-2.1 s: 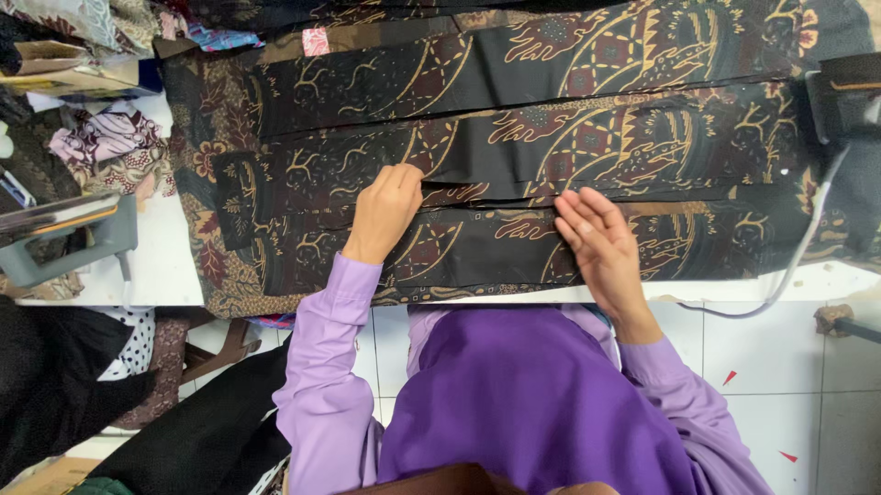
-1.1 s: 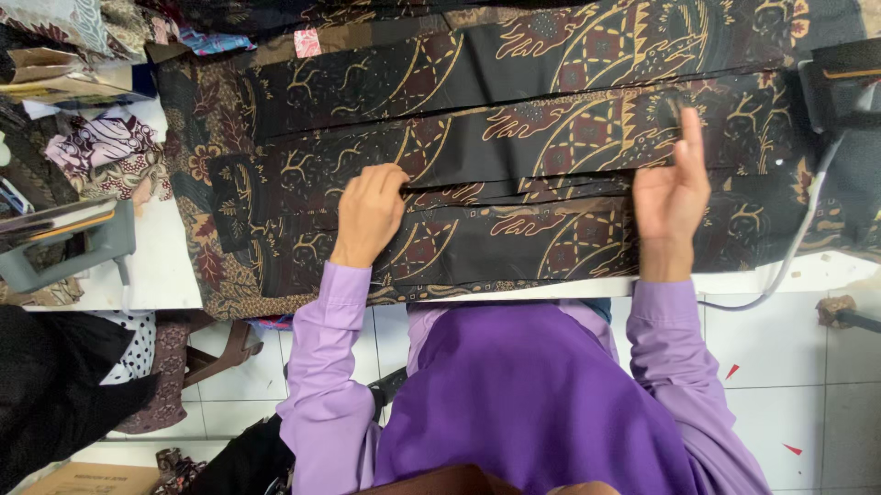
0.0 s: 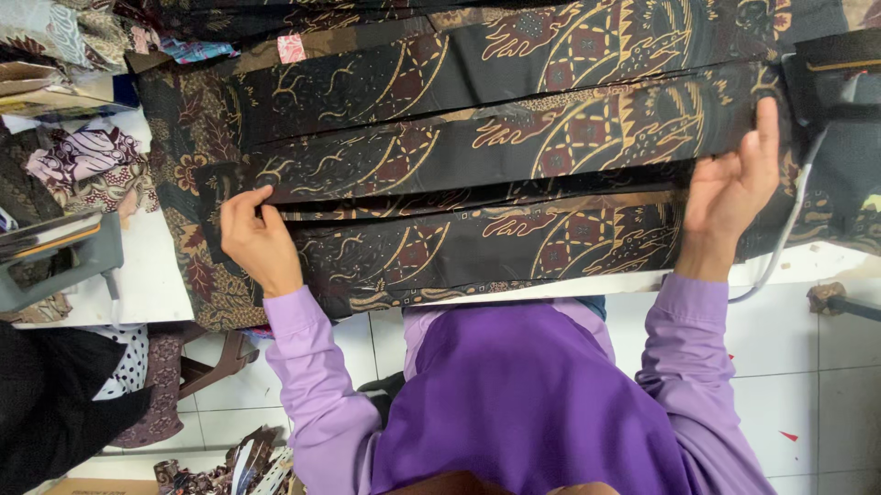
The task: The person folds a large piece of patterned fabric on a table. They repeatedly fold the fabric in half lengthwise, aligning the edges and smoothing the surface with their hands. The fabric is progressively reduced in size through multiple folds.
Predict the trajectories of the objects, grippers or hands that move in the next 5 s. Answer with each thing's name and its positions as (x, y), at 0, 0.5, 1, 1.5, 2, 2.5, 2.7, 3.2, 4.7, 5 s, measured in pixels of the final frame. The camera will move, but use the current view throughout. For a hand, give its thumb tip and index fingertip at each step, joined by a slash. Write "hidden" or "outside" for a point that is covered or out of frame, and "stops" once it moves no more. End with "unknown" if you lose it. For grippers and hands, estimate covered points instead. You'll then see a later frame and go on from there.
black and gold batik fabric strip: (489, 148) (477, 87) (473, 63) (488, 54) (488, 54) (488, 54) (488, 54) (488, 54) hidden hidden
black and gold batik fabric strip: hidden (493, 163) (493, 163) (493, 163) (493, 163) (496, 162) (496, 162) (497, 163) (494, 65) (494, 65)
left hand: (264, 206)/(268, 188) (261, 201)/(257, 190) (205, 157)/(202, 143) (266, 134)/(252, 113) (481, 210)/(481, 176) (481, 200)/(477, 181) (469, 194)/(472, 180) (462, 205)/(471, 188) (316, 152)/(301, 129) (418, 213)/(412, 183)
right hand: (752, 137)/(766, 93) (735, 14)/outside (680, 21)/outside (683, 62)/(743, 4) (538, 223)/(526, 198) (527, 232)/(520, 204) (533, 227)/(525, 199) (575, 187)/(592, 135) (698, 71)/(755, 27) (570, 192)/(577, 156)

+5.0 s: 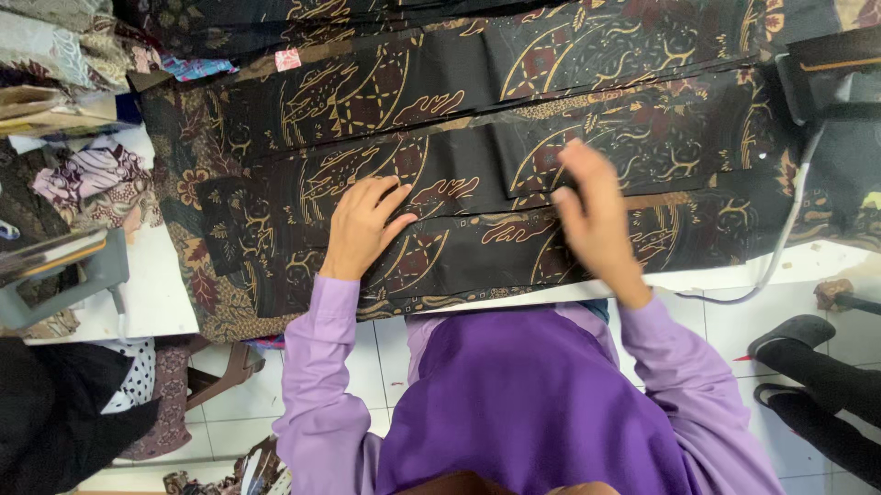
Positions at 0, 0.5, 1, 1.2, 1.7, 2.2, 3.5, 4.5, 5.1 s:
black and gold batik fabric strip: (493, 165) (492, 163) (490, 160) (492, 159) (494, 158) (495, 161) (468, 62) (477, 67) (477, 67)
left hand: (412, 218)/(405, 189) (396, 200)/(398, 188) (386, 201)/(391, 190) (382, 203)/(386, 194) (313, 210)/(316, 196) (298, 213)/(302, 204) (283, 142)/(272, 133) (461, 212)/(461, 189) (457, 207)/(460, 191)
right hand: (561, 193)/(567, 157) (489, 249)/(484, 214) (506, 202)/(513, 153) (562, 174)/(580, 123) (688, 145)/(708, 104) (701, 143)/(729, 103) (649, 46)/outside (513, 229)/(506, 204) (525, 232)/(527, 200)

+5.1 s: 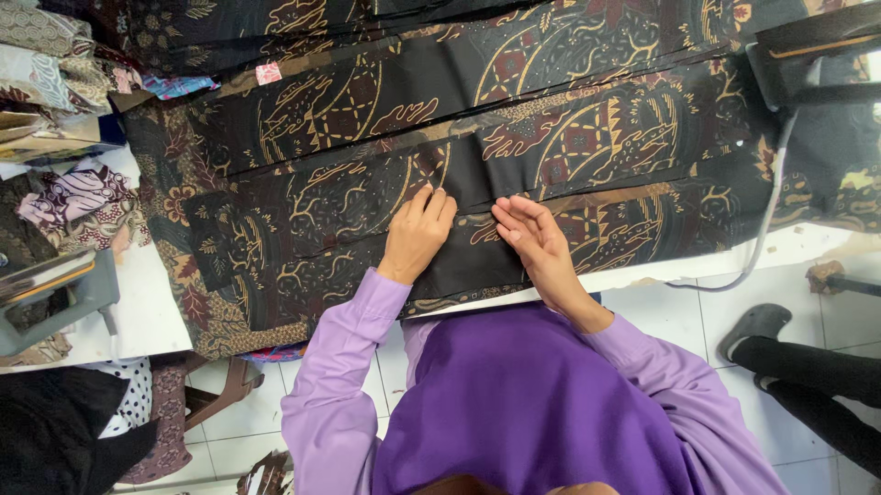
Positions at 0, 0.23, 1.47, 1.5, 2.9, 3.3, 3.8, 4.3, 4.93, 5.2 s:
black and gold batik fabric strip: (476, 169) (477, 167) (474, 171) (471, 171) (441, 79) stops
left hand: (445, 211)/(447, 196) (465, 214)/(455, 188) (266, 242)/(265, 210) (260, 243)/(259, 210) (246, 177)/(232, 141) (464, 218)/(469, 195) (454, 207)/(460, 193) (464, 208)/(465, 197) (465, 192)/(460, 186) (466, 190)/(463, 186)
right hand: (513, 232)/(513, 201) (508, 223)/(508, 185) (668, 140)/(691, 101) (668, 140)/(692, 101) (626, 118)/(648, 78) (557, 200)/(548, 189) (514, 233)/(501, 224) (512, 230)/(500, 207) (499, 224)/(487, 204) (509, 219)/(501, 196)

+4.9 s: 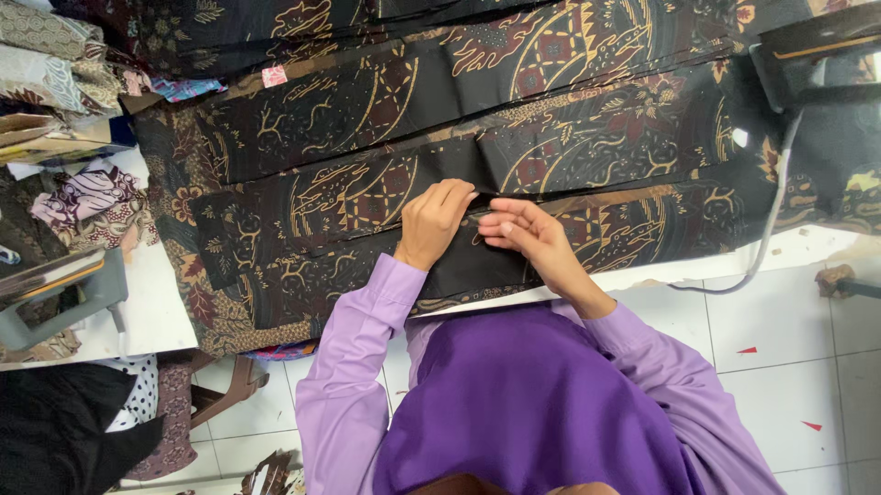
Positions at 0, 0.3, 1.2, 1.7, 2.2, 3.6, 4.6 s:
left hand: (472, 194)/(468, 188) (473, 192)/(471, 188) (468, 195)/(471, 185) (498, 241)/(500, 228) (445, 210)/(458, 214) (231, 230)/(209, 206) (517, 254)/(489, 177)
right hand: (506, 225)/(494, 205) (516, 220)/(508, 198) (522, 221)/(509, 195) (561, 180)/(558, 177) (633, 143)/(604, 122) (697, 129)/(679, 103) (540, 200)/(531, 180)

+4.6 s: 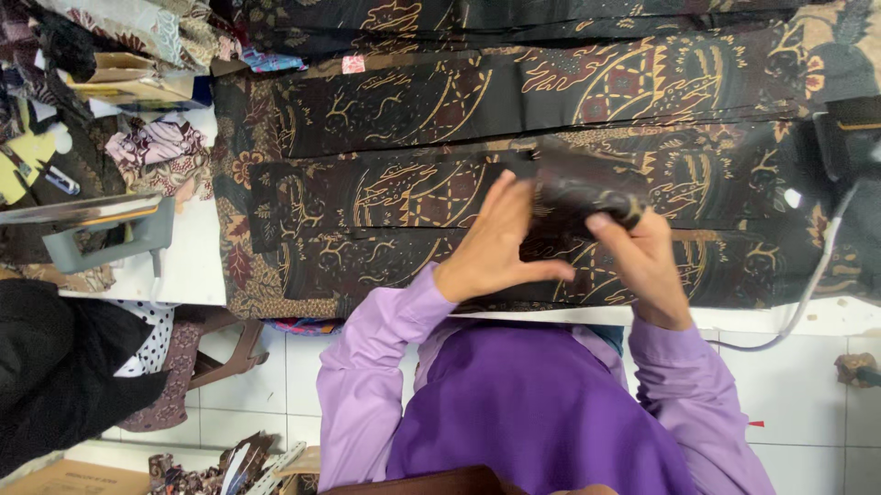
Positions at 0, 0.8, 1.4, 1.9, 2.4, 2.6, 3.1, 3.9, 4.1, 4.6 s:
black and gold batik fabric strip: (530, 186) (451, 254) (475, 100) (502, 87) (512, 88) stops
left hand: (564, 266)/(551, 189) (173, 226)/(177, 195) (279, 102)/(256, 93) (305, 110)/(253, 107) (303, 116)/(238, 108) (296, 117)/(244, 102) (509, 203)/(514, 172) (558, 213)/(562, 195) (556, 212)/(560, 199) (559, 204)/(557, 198)
right hand: (593, 220)/(585, 201) (512, 265)/(511, 243) (698, 100)/(716, 87) (744, 47)/(756, 31) unknown

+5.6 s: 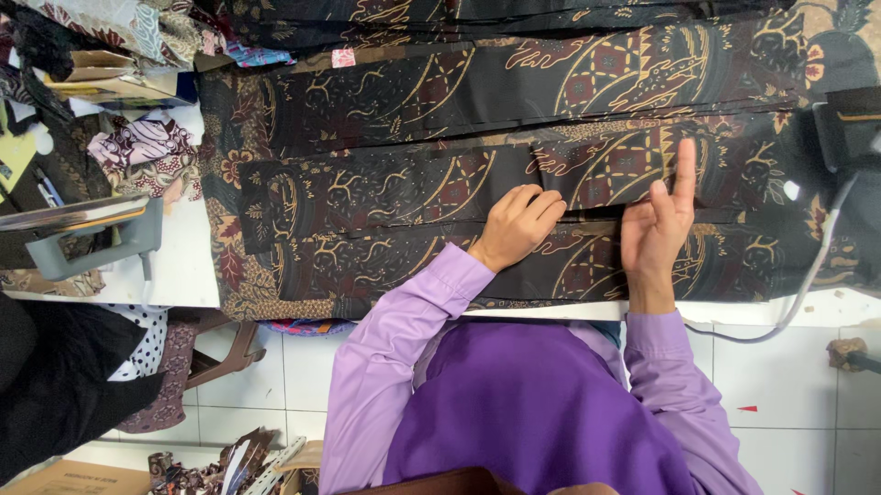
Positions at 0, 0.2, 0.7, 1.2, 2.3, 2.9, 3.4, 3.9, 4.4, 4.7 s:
black and gold batik fabric strip: (529, 175) (526, 174) (526, 181) (527, 181) (520, 188) (502, 190) (491, 158) (509, 81) (514, 82) (516, 81)
left hand: (554, 213)/(560, 201) (548, 195)/(551, 189) (572, 233)/(581, 221) (548, 217)/(567, 211) (301, 217)/(300, 199) (267, 201)/(252, 187) (243, 168)/(223, 157) (296, 108)/(272, 108) (313, 110)/(231, 100) (304, 104)/(250, 84)
right hand: (651, 187)/(686, 140) (667, 187)/(704, 149) (633, 192)/(634, 148) (685, 192)/(687, 147) (726, 189)/(767, 164) (757, 188)/(786, 168) (788, 158)/(809, 125) (774, 60)/(778, 19) (770, 53)/(785, 24) (748, 107)/(758, 69)

